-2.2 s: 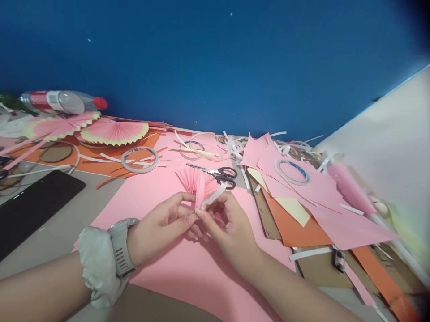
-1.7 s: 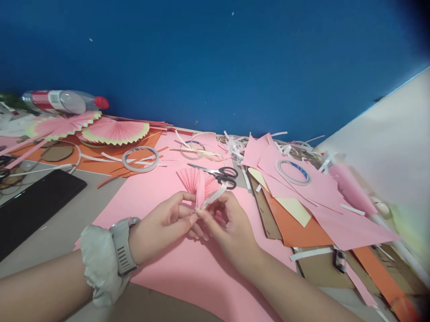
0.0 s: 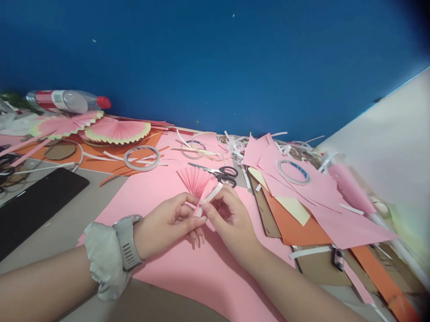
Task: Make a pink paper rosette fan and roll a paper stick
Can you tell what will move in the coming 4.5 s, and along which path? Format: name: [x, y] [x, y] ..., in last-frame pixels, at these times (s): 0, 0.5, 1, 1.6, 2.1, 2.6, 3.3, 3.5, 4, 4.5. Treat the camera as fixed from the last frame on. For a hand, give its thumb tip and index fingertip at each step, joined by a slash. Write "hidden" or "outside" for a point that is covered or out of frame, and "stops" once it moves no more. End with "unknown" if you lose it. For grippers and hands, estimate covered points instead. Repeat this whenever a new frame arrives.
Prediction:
pink pleated paper fan with orange edge: [202, 201] [202, 202] [202, 208] [202, 211] [209, 214] [205, 208] [204, 208] [203, 207] [202, 205] [203, 209]
white double-sided tape strip: [212, 194] [211, 195] [206, 206] [205, 208] [213, 212] [208, 205] [205, 207] [204, 206] [204, 204] hidden
left hand: [209, 215]/[202, 211] [209, 215]/[203, 212] [209, 220]/[206, 217] [210, 223]/[206, 219] [210, 234]/[206, 227] [207, 223]/[207, 217] [206, 214]/[211, 221] [206, 211]/[209, 222] [205, 210]/[207, 220] [206, 215]/[209, 222]
right hand: [206, 201]/[209, 210] [203, 204]/[208, 209] [215, 191]/[216, 197] [213, 192]/[215, 197] [231, 180]/[231, 180] [209, 204]/[221, 180] [210, 201]/[207, 194] [207, 200]/[205, 195] [207, 199]/[205, 184] [209, 203]/[206, 203]

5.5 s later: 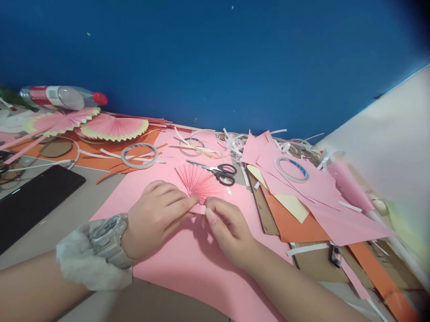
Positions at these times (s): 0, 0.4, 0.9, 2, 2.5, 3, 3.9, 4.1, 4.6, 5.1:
left hand: [190, 211]/[199, 205] [186, 206]/[195, 201] [187, 206]/[195, 200] [187, 202]/[200, 197] [186, 203]/[200, 198] [185, 204]/[200, 201] [184, 206]/[199, 205] [185, 207]/[199, 205] [187, 202]/[199, 203] [185, 201]/[197, 203]

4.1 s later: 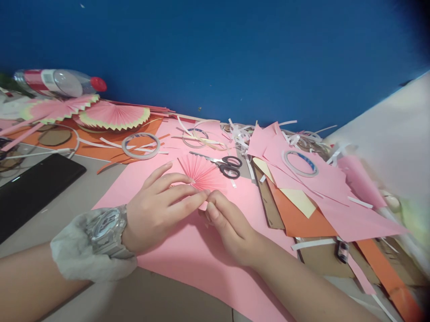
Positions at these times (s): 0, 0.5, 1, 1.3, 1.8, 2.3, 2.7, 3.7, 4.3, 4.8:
pink pleated paper fan with orange edge: [203, 206] [203, 203] [203, 202] [203, 202] [203, 202] [201, 203] [182, 176] [169, 170] [184, 186] [166, 159]
pink pleated paper fan with yellow-green edge: [200, 173] [200, 173] [200, 173] [200, 173] [200, 173] [200, 173] [200, 173] [200, 173] [200, 173] [198, 183]
left hand: [188, 199]/[203, 197] [191, 194]/[204, 195] [189, 193]/[201, 195] [188, 193]/[201, 195] [188, 195]/[204, 196] [191, 198]/[206, 194] [177, 166]/[184, 165] [170, 153]/[177, 148] [177, 181]/[187, 177] [160, 152]/[162, 149]
right hand: [209, 205]/[212, 221] [208, 203]/[211, 219] [208, 205]/[211, 218] [207, 203]/[211, 218] [206, 204]/[211, 218] [211, 205]/[210, 220] [204, 203]/[205, 216] [213, 185]/[212, 173] [197, 203]/[203, 178] [197, 205]/[195, 178]

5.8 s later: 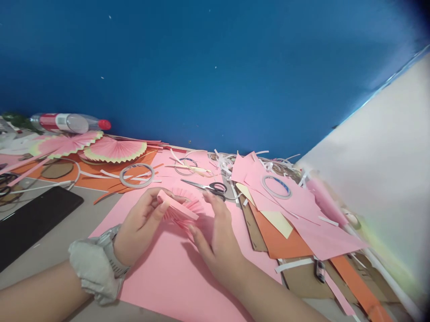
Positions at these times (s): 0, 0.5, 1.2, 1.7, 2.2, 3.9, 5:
pink pleated paper fan with orange edge: [177, 208] [170, 201] [156, 198] [163, 204] [176, 254] [173, 244] [183, 232]
pink pleated paper fan with yellow-green edge: [191, 219] [184, 218] [184, 208] stops
left hand: [168, 199]/[175, 197] [167, 188]/[170, 187] [152, 178]/[159, 180] [159, 186]/[166, 187] [182, 264]/[198, 262] unknown
right hand: [193, 227]/[203, 197] [189, 234]/[184, 203] [187, 234]/[180, 214] [184, 237]/[180, 223] [199, 220]/[179, 258] [177, 251]/[170, 245] [186, 228]/[187, 227]

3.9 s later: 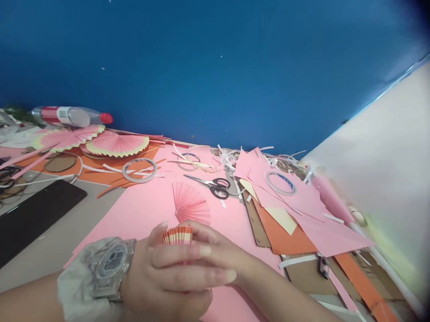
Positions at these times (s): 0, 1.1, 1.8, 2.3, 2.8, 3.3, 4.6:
pink pleated paper fan with orange edge: [178, 239] [188, 227] [182, 215] [162, 187] [178, 205] [167, 191] [182, 213]
pink pleated paper fan with yellow-green edge: [191, 204] [191, 204] [191, 204] [179, 215] [170, 231] [189, 223] [208, 194]
right hand: [182, 246]/[175, 239] [191, 223]/[191, 222] [206, 208]/[200, 212] [188, 230]/[183, 208] [177, 248]/[169, 237] [196, 230]/[193, 230] [213, 209]/[211, 206]

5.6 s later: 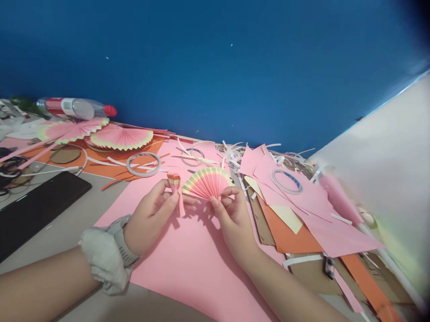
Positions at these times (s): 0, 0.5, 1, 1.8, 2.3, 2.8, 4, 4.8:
pink pleated paper fan with orange edge: [177, 193] [173, 185] [175, 186] [187, 205] [183, 200] [176, 191] [186, 206] [189, 220]
pink pleated paper fan with yellow-green edge: [208, 184] [186, 213] [186, 213] [185, 230] [196, 215] [202, 213] [214, 210] [205, 213]
left hand: [180, 189]/[182, 192] [173, 175]/[174, 183] [178, 179]/[181, 188] [189, 193]/[198, 205] [183, 189]/[191, 197] [177, 184]/[181, 190] [191, 196]/[197, 201] [194, 210]/[202, 217]
right hand: [214, 197]/[222, 198] [190, 228]/[200, 215] [184, 236]/[207, 216] [174, 249]/[190, 212] [195, 220]/[194, 214] [200, 217]/[198, 209] [226, 186]/[218, 189] [215, 201]/[211, 204]

